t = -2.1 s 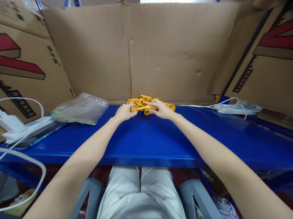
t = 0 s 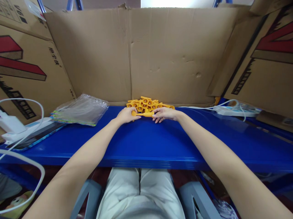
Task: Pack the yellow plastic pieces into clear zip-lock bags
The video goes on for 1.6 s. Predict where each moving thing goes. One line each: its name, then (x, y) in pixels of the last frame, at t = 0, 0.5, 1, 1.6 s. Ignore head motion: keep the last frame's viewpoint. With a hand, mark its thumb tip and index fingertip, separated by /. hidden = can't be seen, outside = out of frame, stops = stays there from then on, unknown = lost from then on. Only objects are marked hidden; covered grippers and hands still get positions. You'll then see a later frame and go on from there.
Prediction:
yellow T-shaped plastic piece: (144, 114) (144, 114) (144, 115) (154, 100)
left hand: (141, 117)/(136, 114) (141, 117)/(136, 114) (141, 117)/(136, 114) (137, 111)/(134, 100)
right hand: (151, 116)/(150, 113) (151, 116)/(151, 114) (150, 116)/(152, 116) (155, 101)/(159, 96)

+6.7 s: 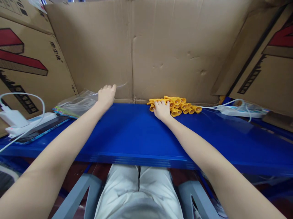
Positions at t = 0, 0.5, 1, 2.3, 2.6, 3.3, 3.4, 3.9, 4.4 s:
clear zip-lock bag: (104, 92) (117, 106) (114, 108) (126, 111) (130, 111) (138, 111) (140, 111) (137, 113) (137, 114)
yellow T-shaped plastic piece: hidden (153, 101) (140, 105) (137, 114) (136, 112) (137, 109) (137, 109) (132, 111) (129, 115)
left hand: (111, 93)/(116, 89) (115, 114)/(123, 114) (117, 110)/(118, 110) (128, 107)/(125, 105) unknown
right hand: (155, 107)/(155, 104) (156, 107)/(155, 103) (147, 110)/(142, 103) (142, 118)/(138, 115) (141, 115)/(138, 112) unknown

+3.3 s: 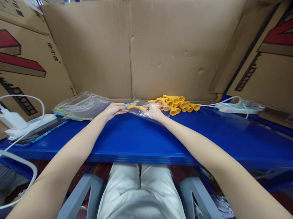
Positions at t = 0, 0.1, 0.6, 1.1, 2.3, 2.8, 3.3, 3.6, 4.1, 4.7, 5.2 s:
clear zip-lock bag: (137, 110) (139, 111) (137, 112) (136, 114) (127, 111) (127, 112) (127, 112) (127, 113) (128, 113) stops
yellow T-shaped plastic piece: (136, 109) (136, 108) (132, 111) (128, 115) (123, 111) (123, 113) (123, 114) (122, 114) (123, 115) (123, 116) (126, 117)
yellow T-shaped plastic piece: hidden hidden hidden hidden hidden (163, 98) (156, 94) (149, 107) (141, 108) (137, 112) (137, 111)
left hand: (125, 108)/(126, 104) (126, 108)/(126, 104) (124, 109)/(124, 105) (125, 111)/(126, 108) (120, 108)/(122, 111) (122, 109)/(122, 113) (118, 112)/(123, 110) (118, 112)/(122, 110) unknown

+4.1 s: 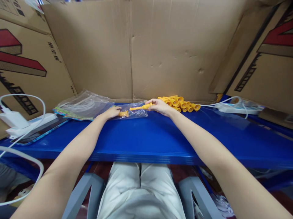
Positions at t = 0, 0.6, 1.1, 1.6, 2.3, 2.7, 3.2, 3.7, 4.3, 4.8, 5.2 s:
clear zip-lock bag: (128, 113) (129, 113) (129, 114) (135, 117) (135, 115) (135, 115) (135, 115) (135, 115) (132, 113) (129, 112) (128, 112)
yellow T-shaped plastic piece: (123, 115) (123, 116) (126, 116) (132, 120) (132, 119) (132, 118) (131, 117) (132, 117) (128, 116) (125, 115) (124, 115)
yellow T-shaped plastic piece: (141, 108) (138, 112) (138, 110) (139, 111) (138, 110) (136, 110) (136, 110) (136, 110) (131, 109) (128, 109) (128, 108)
yellow T-shaped plastic piece: hidden hidden hidden hidden hidden hidden hidden hidden hidden (159, 106) (159, 99)
right hand: (148, 109)/(146, 104) (143, 115)/(140, 110) (140, 113)/(143, 114) (140, 115)/(141, 112) (140, 113)/(140, 111) (140, 113)/(139, 113) (138, 117)/(136, 116) (140, 113)/(138, 110) (157, 103)/(155, 102) (154, 108)/(156, 108) (157, 99)/(159, 96)

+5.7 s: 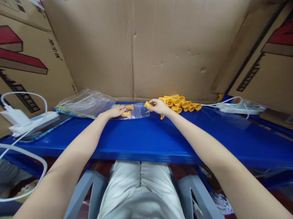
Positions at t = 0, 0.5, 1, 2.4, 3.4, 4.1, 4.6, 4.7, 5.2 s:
yellow T-shaped plastic piece: (154, 109) (150, 111) (145, 110) (136, 111) stops
yellow T-shaped plastic piece: hidden hidden hidden (160, 106) (160, 106) (161, 104) (163, 92) (158, 95) (153, 110)
right hand: (148, 107)/(148, 104) (156, 114)/(155, 115) (151, 111)/(150, 112) (141, 114)/(139, 109) (160, 107)/(159, 105) (161, 105)/(161, 103) (160, 92)/(161, 88) (156, 97)/(155, 91) (158, 115)/(154, 110)

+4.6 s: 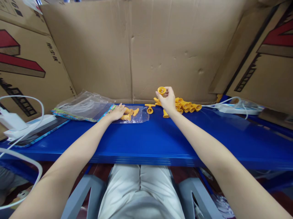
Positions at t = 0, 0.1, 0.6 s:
yellow T-shaped plastic piece: (161, 93) (157, 97) (152, 111)
right hand: (159, 93)/(160, 89) (154, 98)/(154, 93) (157, 116)/(153, 111)

